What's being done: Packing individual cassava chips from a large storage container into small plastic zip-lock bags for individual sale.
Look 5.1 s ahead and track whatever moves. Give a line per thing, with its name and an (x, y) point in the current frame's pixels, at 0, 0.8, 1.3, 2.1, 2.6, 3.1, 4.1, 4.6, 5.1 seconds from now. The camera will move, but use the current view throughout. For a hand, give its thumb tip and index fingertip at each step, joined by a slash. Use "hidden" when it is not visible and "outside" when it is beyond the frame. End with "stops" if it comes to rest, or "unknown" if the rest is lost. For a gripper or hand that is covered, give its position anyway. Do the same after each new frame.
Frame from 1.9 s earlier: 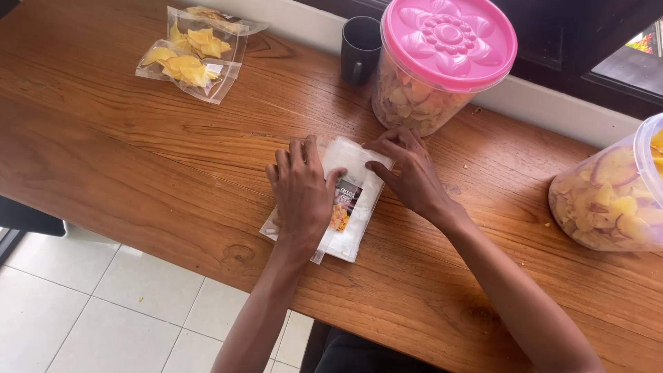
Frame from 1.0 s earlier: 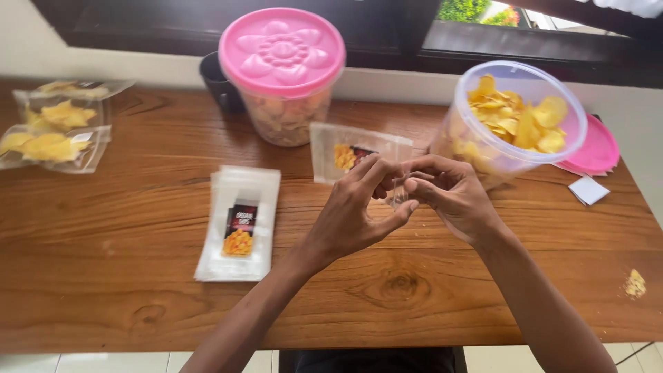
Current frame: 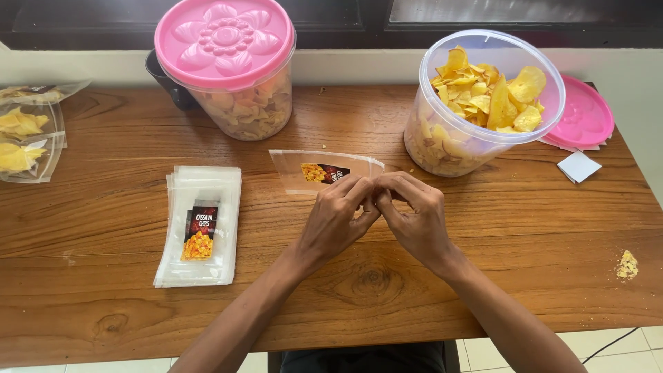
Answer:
clear zip-lock bag with cassava chips label: (326, 173) (349, 150) (375, 153) (336, 184) (349, 179) (342, 170) (325, 169) (323, 170) (332, 173)
long yellow cassava chip: (499, 104) (499, 104) (499, 104) (499, 104) (499, 104) (499, 104) (495, 97) (384, 182) (308, 174)
left hand: (368, 199)/(377, 198) (368, 187)/(361, 194) (385, 213)/(359, 222) (346, 179)/(334, 158) (343, 176)/(348, 163) (364, 181)/(365, 167) (319, 169)/(348, 160) (329, 178)/(353, 153) (355, 199)/(364, 153)
right hand: (381, 188)/(369, 189) (387, 181)/(381, 178) (376, 186)/(380, 176) (350, 215)/(346, 197) (358, 208)/(362, 176) (364, 203)/(367, 177) (523, 83)/(514, 80) (406, 196)/(400, 200) (399, 212)/(364, 194)

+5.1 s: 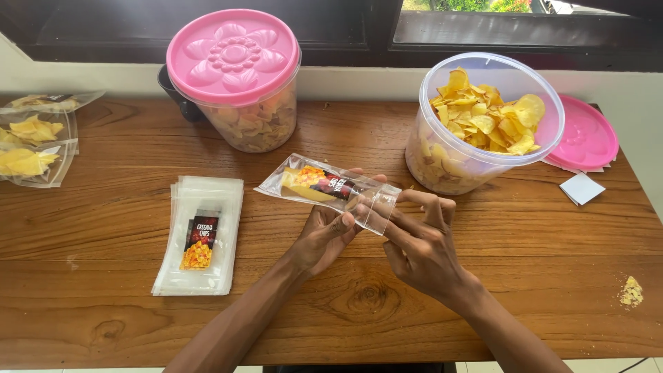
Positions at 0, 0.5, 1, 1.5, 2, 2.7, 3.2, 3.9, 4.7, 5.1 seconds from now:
pair of round yellow cassava chips: hidden hidden hidden (520, 114) (506, 79) (396, 201) (396, 201) (381, 199) (409, 204) (402, 220)
left hand: (350, 215)/(361, 169) (314, 186)/(342, 171) (318, 188)/(345, 171) (323, 189)/(349, 172) (322, 191)/(350, 171) (334, 203)/(356, 166) (353, 212)/(363, 170) (349, 216)/(361, 170) (330, 194)/(353, 172) (331, 200)/(365, 175)
right hand: (394, 229)/(360, 210) (492, 121)/(513, 101) (525, 94)/(520, 102) (503, 107)/(507, 106) (517, 82)/(522, 90) (417, 204)/(400, 208) (413, 204)/(395, 211) (405, 210)/(377, 205) (431, 214)/(422, 214) (421, 215)/(408, 229)

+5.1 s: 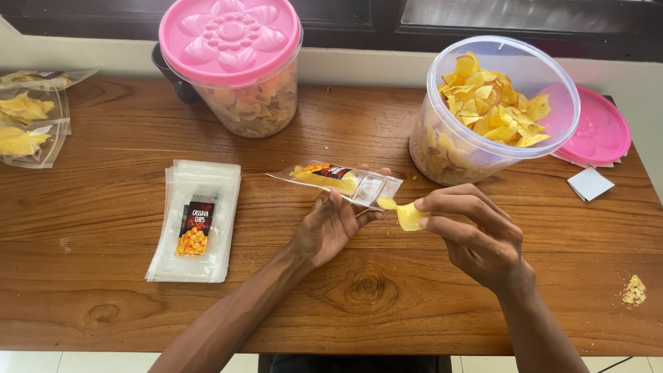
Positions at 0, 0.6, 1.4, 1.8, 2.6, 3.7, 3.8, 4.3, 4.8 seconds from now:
clear zip-lock bag with cassava chips label: (338, 182) (330, 183) (323, 174) (331, 185) stops
long yellow cassava chip: (313, 178) (307, 180) (291, 173) (303, 182) (302, 174) hidden hidden hidden hidden
pair of round yellow cassava chips: (406, 213) (367, 201) (344, 187) (354, 196) (343, 192) (341, 182) (341, 182) (341, 183) hidden
broad golden cassava chip: hidden hidden hidden hidden hidden (484, 95) (490, 90) (478, 93) (374, 189)
left hand: (332, 190)/(368, 164) (343, 205)/(365, 159) (362, 215)/(362, 156) (363, 220)/(367, 162) (366, 224)/(371, 168) (322, 179)/(365, 172) (322, 178)/(364, 169) (322, 179)/(366, 165) (329, 176)/(360, 164)
right hand: (426, 209)/(412, 224) (392, 225)/(381, 209) (370, 237)/(352, 206) (380, 232)/(362, 216) (370, 264)/(348, 204) (483, 96)/(493, 85) (493, 92)/(501, 82) (500, 103)/(509, 89) (397, 195)/(386, 190)

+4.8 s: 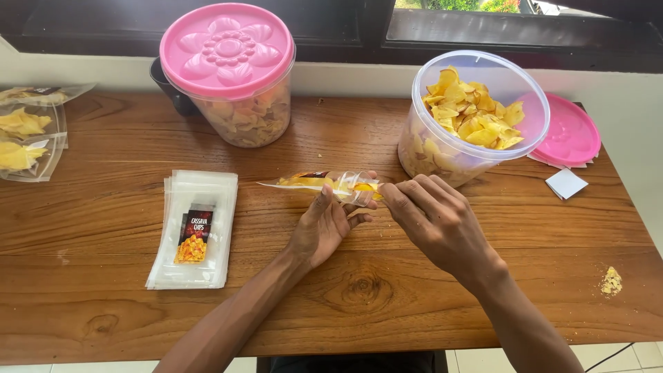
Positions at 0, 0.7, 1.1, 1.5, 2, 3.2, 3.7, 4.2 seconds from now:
clear zip-lock bag with cassava chips label: (323, 186) (330, 188) (332, 190) (328, 188) (324, 183) (322, 183) (329, 187) (377, 202)
broad golden cassava chip: (368, 191) (366, 191) (370, 194) (357, 194) (353, 193) (341, 197) (351, 201) (390, 197)
left hand: (325, 180)/(354, 169) (323, 177)/(366, 177) (325, 183)/(372, 183) (327, 183)/(368, 169) (322, 191)/(353, 169) (336, 186)/(357, 181) (345, 182)/(374, 187) (387, 234)/(369, 172)
right hand: (389, 195)/(379, 191) (382, 192)/(375, 189) (387, 193)/(380, 183) (374, 194)/(371, 195) (369, 205)/(368, 203) (363, 217)/(350, 203) (366, 211)/(348, 201) (414, 192)/(403, 183)

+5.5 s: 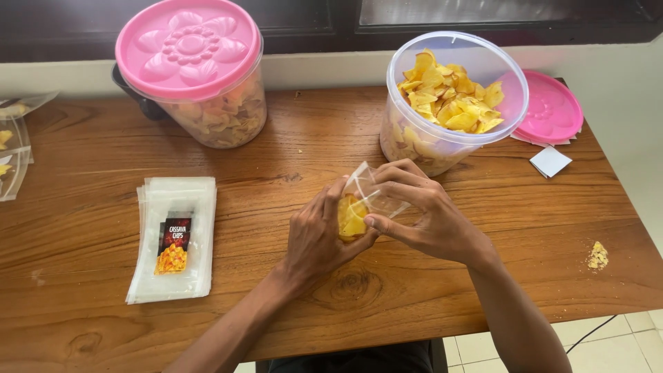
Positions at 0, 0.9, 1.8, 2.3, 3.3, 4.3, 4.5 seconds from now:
broad golden cassava chip: (353, 214) (345, 210) (350, 214) (350, 214) (337, 211) (341, 214) (341, 215)
left hand: (377, 231)/(347, 176) (370, 235)/(352, 190) (373, 239)/(351, 186) (375, 240)/(351, 185) (367, 222)/(330, 175) (370, 231)/(337, 179) (370, 230)/(337, 179)
right hand: (365, 218)/(365, 206) (415, 100)/(428, 87) (415, 101)/(419, 90) (407, 106)/(405, 98) (433, 104)/(432, 104) (411, 118)/(411, 112) (411, 109)/(400, 112)

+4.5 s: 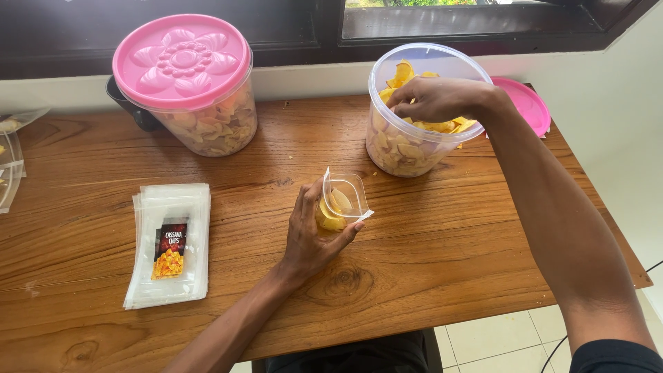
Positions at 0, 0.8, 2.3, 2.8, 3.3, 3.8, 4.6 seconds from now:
clear zip-lock bag with cassava chips label: (340, 205) (338, 203) (329, 199) (321, 201) (318, 200) (314, 202) (326, 216)
broad golden cassava chip: (331, 211) (329, 211) (325, 208) (317, 208) (314, 207) (311, 209) (328, 214)
small pale yellow cassava chip: hidden (417, 96) (351, 169) (326, 184) (322, 188) (314, 204) hidden
left hand: (360, 225)/(327, 178) (360, 220)/(323, 175) (355, 212)/(307, 166) (351, 209)/(298, 167) (346, 206)/(296, 172) (342, 205)/(296, 173) (328, 183)/(327, 175)
right hand: (392, 112)/(383, 115) (410, 110)/(396, 96) (339, 187)/(331, 175) (328, 182)/(322, 174) (320, 181)/(328, 163) (341, 201)/(321, 178) (340, 190)/(339, 190)

